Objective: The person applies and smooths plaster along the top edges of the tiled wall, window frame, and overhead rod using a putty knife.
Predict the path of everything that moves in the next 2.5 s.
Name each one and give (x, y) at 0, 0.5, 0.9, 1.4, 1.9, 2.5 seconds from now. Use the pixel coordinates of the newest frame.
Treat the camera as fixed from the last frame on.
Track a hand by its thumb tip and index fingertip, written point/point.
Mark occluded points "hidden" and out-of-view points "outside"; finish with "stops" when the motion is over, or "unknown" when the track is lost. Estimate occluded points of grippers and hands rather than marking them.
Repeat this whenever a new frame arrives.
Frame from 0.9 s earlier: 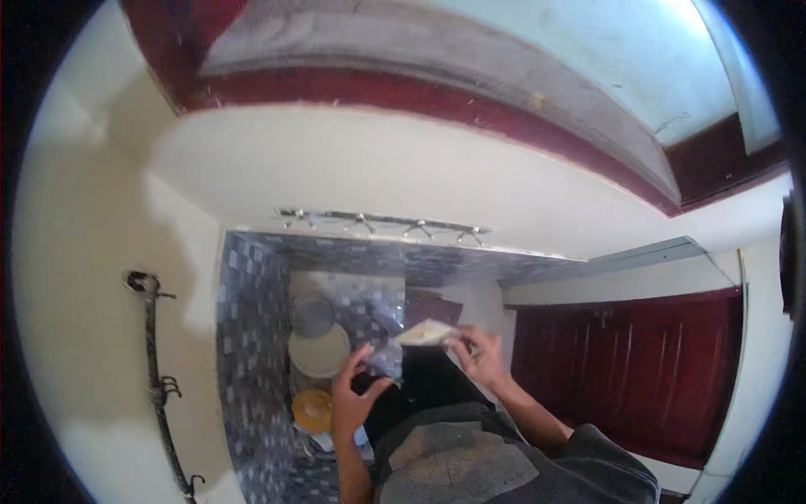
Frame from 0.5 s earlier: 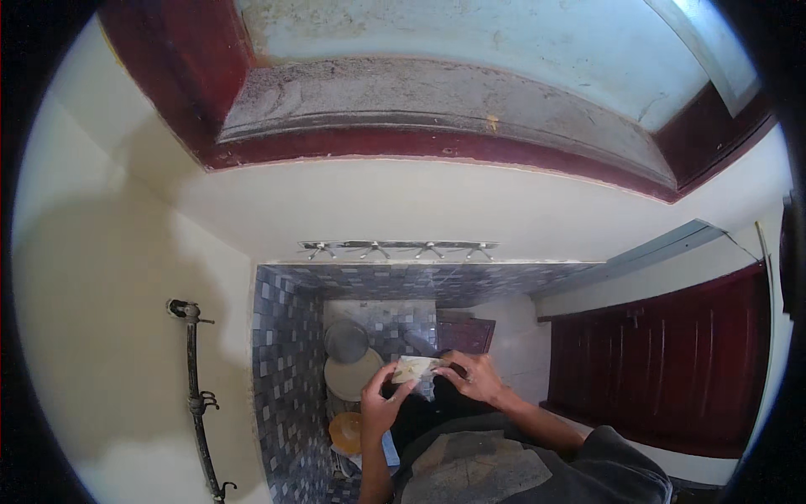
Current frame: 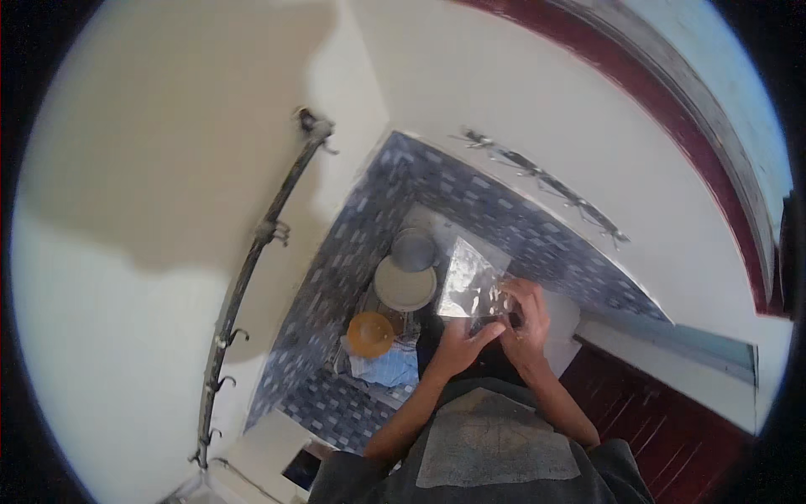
clear plastic wrapper with pale card: (471, 285) (430, 295) (404, 304) (388, 347) (362, 315) (349, 382)
left hand: (493, 326)/(481, 286) (439, 311)/(436, 297) (416, 315)/(427, 307) (410, 361)/(409, 349) (464, 383)/(463, 377) (517, 355)/(520, 349)
right hand: (500, 308)/(504, 287) (451, 324)/(454, 283) (427, 308)/(415, 290) (400, 331)/(393, 322) (374, 308)/(370, 304) (356, 372)/(351, 367)

